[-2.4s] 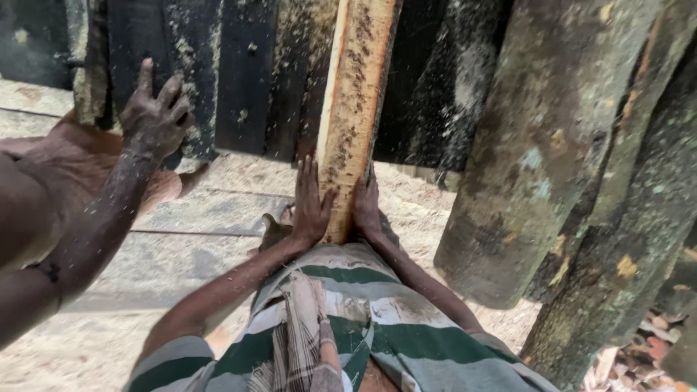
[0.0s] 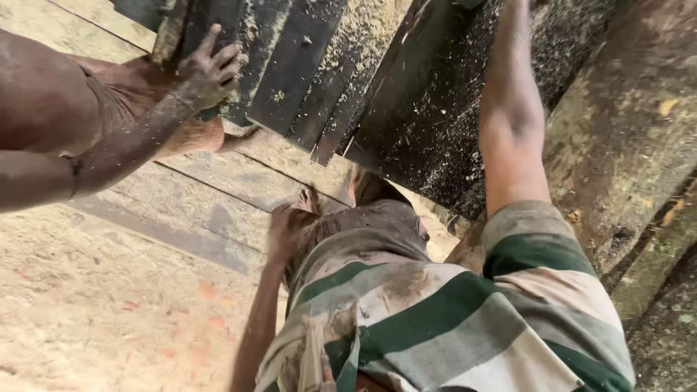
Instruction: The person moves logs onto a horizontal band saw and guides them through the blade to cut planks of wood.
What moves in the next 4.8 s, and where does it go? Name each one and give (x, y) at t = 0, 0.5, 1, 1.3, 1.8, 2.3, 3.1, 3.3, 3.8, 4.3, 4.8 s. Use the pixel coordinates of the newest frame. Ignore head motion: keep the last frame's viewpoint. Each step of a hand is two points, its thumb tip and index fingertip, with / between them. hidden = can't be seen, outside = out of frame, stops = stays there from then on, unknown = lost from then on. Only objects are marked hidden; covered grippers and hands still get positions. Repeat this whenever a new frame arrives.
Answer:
long timber slab with bark edge: hidden hidden hidden (460, 192) (427, 213) stops
thin pale sawn plank: hidden hidden hidden (428, 190) (352, 244) (290, 290) (303, 219) (315, 192) (351, 131) (386, 80) hidden
left hand: (299, 218)/(298, 206) (286, 259)/(284, 258) (277, 227)/(271, 218) (301, 241)/(297, 229) (339, 256)/(332, 238) (267, 312)/(284, 318) (274, 261)/(287, 270) (278, 234)/(298, 244) (325, 184)/(316, 153) (397, 61)/(387, 37) (420, 161)/(423, 130)

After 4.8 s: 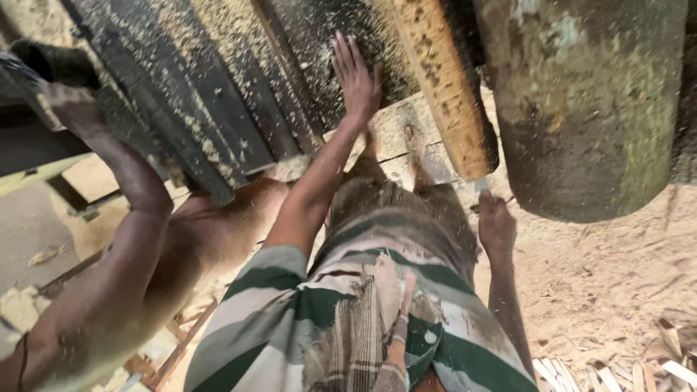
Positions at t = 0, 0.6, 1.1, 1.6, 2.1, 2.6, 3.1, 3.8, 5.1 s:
long timber slab with bark edge: (444, 85) (431, 31) (435, 24) (401, 167) (418, 239) (389, 189) (382, 158) (348, 103) (292, 29)
left hand: (378, 54)/(346, 29) (392, 17)/outside (466, 113)/(463, 98) (413, 260)/(406, 238) (440, 331)/(429, 313) (419, 290)/(400, 270) (405, 264)/(393, 241) (368, 196)/(363, 182) unknown
right hand: (483, 192)/(485, 202) (508, 129)/(493, 103) (489, 135)/(462, 118) (422, 211)/(423, 180) (423, 277)/(431, 245) (393, 230)/(402, 199) (385, 187)/(402, 152) (340, 120)/(359, 81) (281, 12)/outside

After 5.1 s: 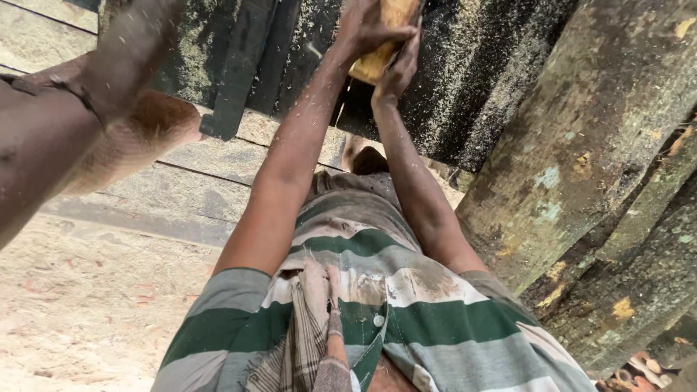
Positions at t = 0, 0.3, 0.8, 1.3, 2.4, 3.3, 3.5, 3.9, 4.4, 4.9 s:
long timber slab with bark edge: (390, 33) (390, 12) hidden hidden (429, 63) (329, 260) (311, 266) (305, 246) (325, 196) (343, 138)
right hand: (421, 29)/(427, 8) outside unknown

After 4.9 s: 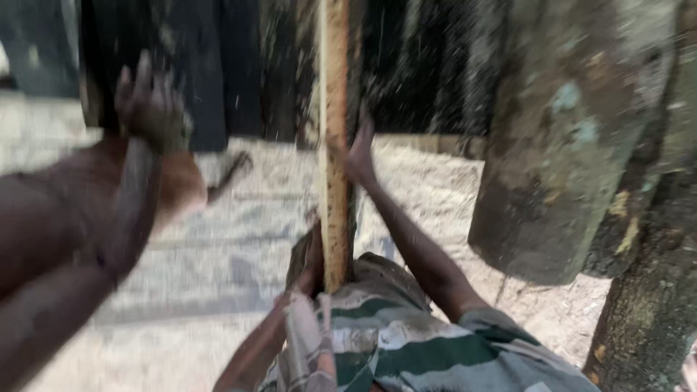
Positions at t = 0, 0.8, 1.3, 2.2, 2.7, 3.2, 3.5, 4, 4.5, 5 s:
long timber slab with bark edge: (338, 142) (345, 28) (334, 15) (341, 6) hidden hidden hidden hidden (404, 81) (358, 263)
left hand: (314, 225)/(338, 221) (364, 170)/(316, 116) (360, 88)/(324, 37) (371, 2)/outside (278, 217)/(271, 215) (246, 253)/(248, 267) (270, 234)/(269, 253) (312, 229)/(301, 230) (384, 210)/(369, 194) (360, 352)/(348, 328)
right hand: (325, 141)/(365, 110) (305, 107)/(369, 58) (298, 2)/outside outside unknown

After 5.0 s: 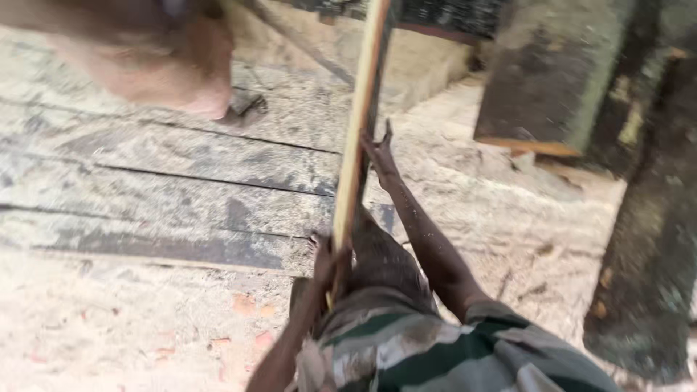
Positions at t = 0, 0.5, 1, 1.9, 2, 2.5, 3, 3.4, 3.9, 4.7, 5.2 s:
long timber slab with bark edge: (363, 125) (343, 132) (346, 80) (354, 28) (357, 16) outside outside outside outside hidden hidden
left hand: (352, 244)/(342, 231) (336, 237)/(328, 223) (337, 191)/(326, 180) (351, 65)/(342, 72) (358, 55)/(338, 54) outside outside outside outside outside (358, 31)/(346, 28)
right hand: (353, 133)/(385, 119) (324, 98)/(352, 79) (329, 47)/(364, 31) outside outside outside outside outside outside unknown

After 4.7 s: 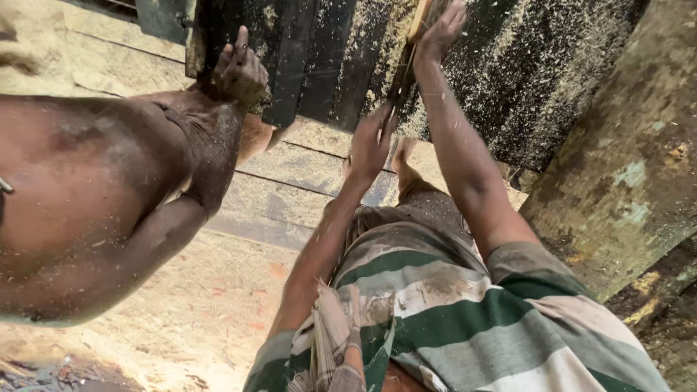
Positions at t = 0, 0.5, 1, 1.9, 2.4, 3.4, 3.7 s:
long timber slab with bark edge: hidden hidden hidden (425, 119) (409, 193) (550, 118) (550, 118)
slender dark bark-covered log: hidden hidden hidden hidden hidden (379, 198) (386, 177)
left hand: (399, 113)/(394, 95) (390, 172)/(381, 158) (377, 135)/(366, 138) (382, 190)/(380, 191) (383, 270)/(382, 252) (349, 291)/(343, 277) (357, 269)/(353, 255)

